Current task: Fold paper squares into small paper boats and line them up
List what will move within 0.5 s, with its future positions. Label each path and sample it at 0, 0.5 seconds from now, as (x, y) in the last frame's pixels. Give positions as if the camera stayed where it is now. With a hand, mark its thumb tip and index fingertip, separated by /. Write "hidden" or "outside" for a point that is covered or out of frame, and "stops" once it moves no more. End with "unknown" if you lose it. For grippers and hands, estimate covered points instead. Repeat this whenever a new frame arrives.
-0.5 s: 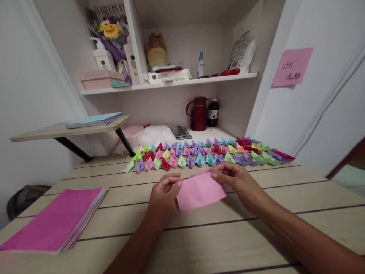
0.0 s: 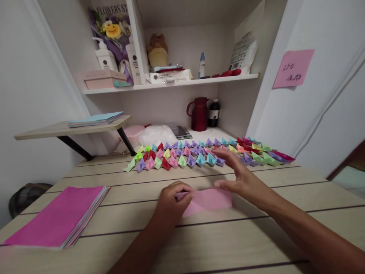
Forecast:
left hand: (194, 193)/(196, 196) (188, 187)/(189, 188)
right hand: (214, 183)/(210, 158) (210, 187)/(205, 183)

